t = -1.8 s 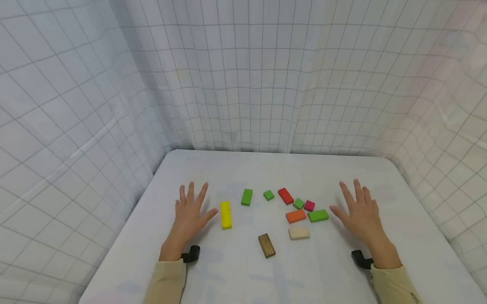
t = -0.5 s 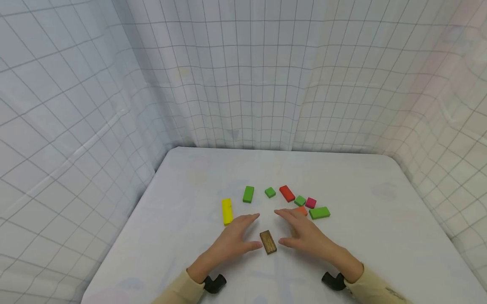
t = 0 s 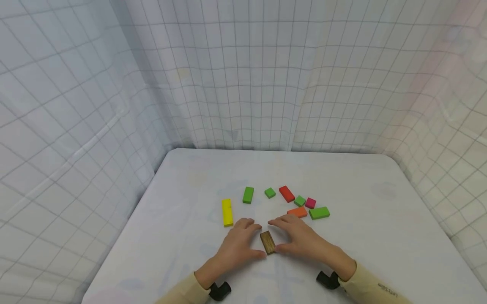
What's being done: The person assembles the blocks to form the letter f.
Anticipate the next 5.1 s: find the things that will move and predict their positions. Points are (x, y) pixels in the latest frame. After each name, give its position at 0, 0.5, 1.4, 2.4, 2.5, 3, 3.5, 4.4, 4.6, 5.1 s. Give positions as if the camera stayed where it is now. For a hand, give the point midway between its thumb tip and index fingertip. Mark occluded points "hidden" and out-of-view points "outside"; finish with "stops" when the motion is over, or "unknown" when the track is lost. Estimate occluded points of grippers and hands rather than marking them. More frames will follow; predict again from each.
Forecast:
left hand: (256, 241) (259, 245) (260, 246) (259, 245) (258, 243) (238, 216) (216, 208) (219, 213) (219, 213) (223, 213)
right hand: (264, 235) (263, 242) (266, 246) stops

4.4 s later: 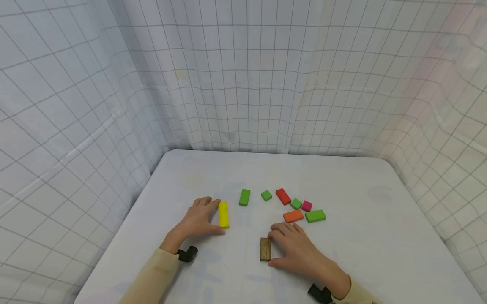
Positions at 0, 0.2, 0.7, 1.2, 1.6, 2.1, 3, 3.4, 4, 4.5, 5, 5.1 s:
long yellow block: (224, 215) (224, 215) (226, 216) (236, 217) (245, 217) (256, 221) (261, 224) (264, 225) stops
left hand: (215, 215) (216, 215) (219, 216) (228, 216) (237, 217) (248, 221) (253, 223) (255, 223) stops

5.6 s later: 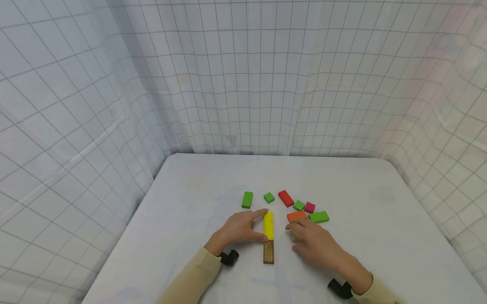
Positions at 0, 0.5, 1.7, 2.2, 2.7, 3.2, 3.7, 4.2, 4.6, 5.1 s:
pale beige wooden block: (295, 237) (296, 235) (291, 236) (287, 223) (277, 212) (271, 209) (269, 204) stops
right hand: (282, 239) (285, 238) (283, 236) (279, 224) (269, 214) (263, 210) (261, 205) stops

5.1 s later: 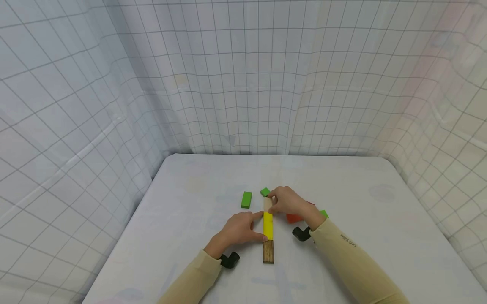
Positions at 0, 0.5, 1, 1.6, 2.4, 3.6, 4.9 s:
green rectangular block: (247, 200) (247, 200) (247, 200) (247, 200) (247, 198) (248, 196) (256, 202)
left hand: (258, 226) (258, 226) (256, 222) (245, 201) (241, 197) (239, 197) (247, 201)
right hand: (260, 204) (260, 205) (260, 204) (260, 210) stops

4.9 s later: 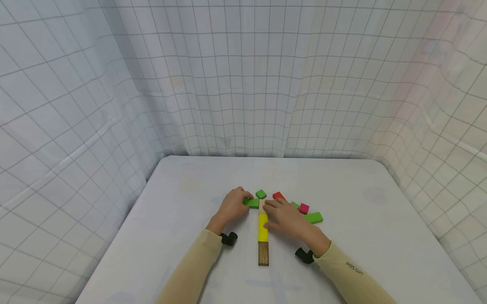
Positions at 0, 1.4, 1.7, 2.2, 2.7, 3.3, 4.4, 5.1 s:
right hand: (256, 216) (259, 209) (269, 199) (272, 201) (277, 203) (278, 203) (273, 204) (272, 205)

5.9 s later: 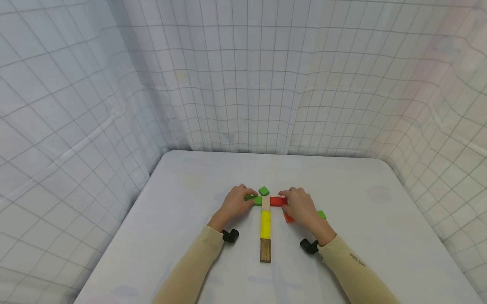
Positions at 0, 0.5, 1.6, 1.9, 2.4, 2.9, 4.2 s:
orange rectangular block: (288, 218) (288, 218) (288, 218) (294, 216) (294, 216) (293, 213) (279, 192)
right hand: (273, 200) (275, 198) (285, 216) (285, 216) (286, 218) (285, 215) (271, 193)

